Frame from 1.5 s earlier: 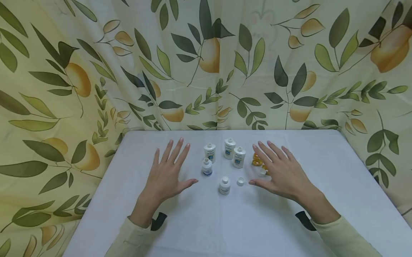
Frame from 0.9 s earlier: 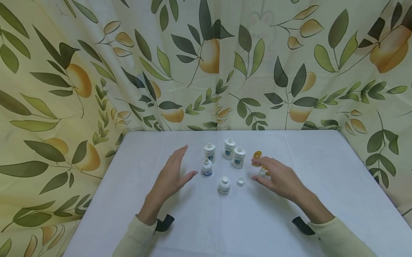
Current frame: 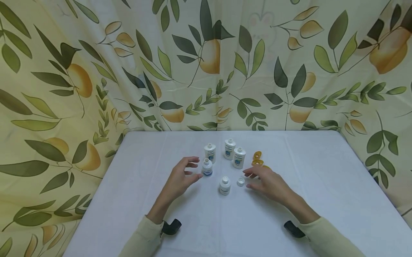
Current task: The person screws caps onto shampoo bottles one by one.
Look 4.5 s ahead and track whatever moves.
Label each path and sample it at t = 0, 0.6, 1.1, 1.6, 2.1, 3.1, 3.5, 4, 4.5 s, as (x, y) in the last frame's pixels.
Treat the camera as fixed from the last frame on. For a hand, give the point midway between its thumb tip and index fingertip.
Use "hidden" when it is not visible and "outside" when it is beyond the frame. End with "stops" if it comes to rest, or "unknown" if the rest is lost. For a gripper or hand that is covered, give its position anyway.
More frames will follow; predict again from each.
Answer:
small white bottle with blue label: (207, 168) (207, 168) (207, 168) (207, 167) (208, 168) (203, 161) (202, 161) (204, 161) (212, 162)
white screw cap: (241, 182) (241, 182) (240, 181) (240, 181) (241, 182) (240, 168) (238, 164) (239, 158) (242, 151)
left hand: (208, 167) (209, 166) (213, 165) (216, 167) (217, 168) (211, 160) (211, 160) (212, 159) (220, 160)
right hand: (253, 179) (250, 180) (246, 181) (247, 182) (247, 182) (246, 170) (243, 166) (244, 159) (248, 153)

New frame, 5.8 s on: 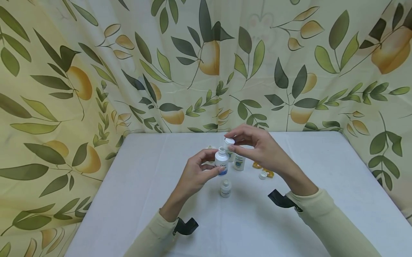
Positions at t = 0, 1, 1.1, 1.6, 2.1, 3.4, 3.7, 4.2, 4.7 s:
white screw cap: (229, 143) (226, 152) (226, 152) (227, 151) (223, 151) stops
right hand: (235, 145) (232, 154) (231, 155) (227, 155) (231, 153) (228, 155) (226, 156) (226, 158) (229, 158)

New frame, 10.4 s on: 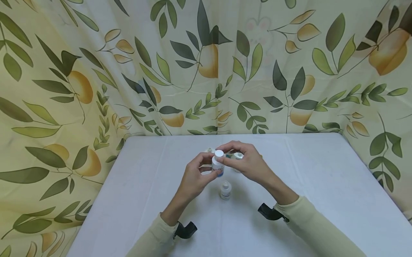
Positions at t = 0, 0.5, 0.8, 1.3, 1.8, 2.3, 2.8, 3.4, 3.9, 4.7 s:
small white bottle with blue label: (218, 166) (215, 166) (213, 166) (206, 170) (199, 174) (194, 178) (191, 180) stops
white screw cap: (219, 154) (215, 157) (213, 158) (205, 162) (197, 166) (193, 171) (188, 173) (188, 172) hidden hidden
left hand: (227, 164) (224, 162) (223, 163) (215, 167) (208, 171) (203, 175) (199, 177) (198, 174) (201, 165) (219, 168)
right hand: (225, 156) (221, 159) (218, 159) (212, 163) (205, 167) (200, 171) (197, 173) (201, 170) (209, 165) (240, 164)

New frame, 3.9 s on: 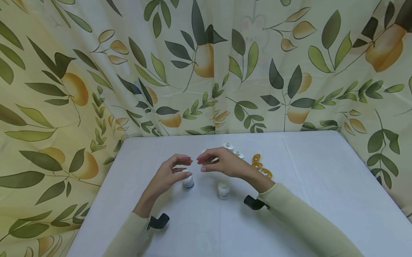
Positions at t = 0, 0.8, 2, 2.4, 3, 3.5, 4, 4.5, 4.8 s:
small white bottle with pale label: (223, 191) (223, 191) (223, 191) (223, 190) (223, 189) (221, 185) (219, 183) (219, 180) (218, 177)
white screw cap: (261, 176) (261, 176) (261, 176) (261, 176) (261, 176) (260, 176) (259, 175) (258, 172) (257, 167)
left hand: (198, 166) (216, 168) (231, 185) (231, 188) (232, 189) (229, 185) (228, 182) (229, 179) (227, 177)
right hand: (206, 165) (237, 164) (261, 171) (264, 173) (266, 175) (267, 175) (266, 174) (263, 171) (261, 167)

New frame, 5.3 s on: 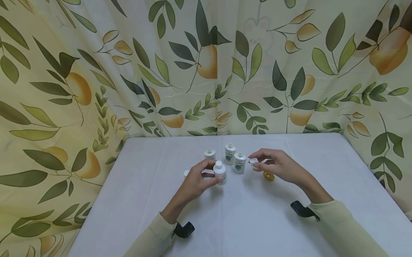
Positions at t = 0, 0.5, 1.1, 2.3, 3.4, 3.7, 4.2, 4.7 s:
small white bottle with pale label: (220, 172) (220, 166) (222, 161) (226, 161) (227, 162) (227, 163) (224, 164) (224, 165)
white screw cap: (254, 162) (249, 157) (242, 147) (229, 147) (229, 149) (230, 150) (226, 151) (226, 152)
left hand: (229, 171) (229, 165) (229, 159) (234, 159) (237, 161) stops
right hand: (259, 162) (253, 159) (244, 148) (236, 149) (232, 151) (232, 154) (234, 153) (236, 153)

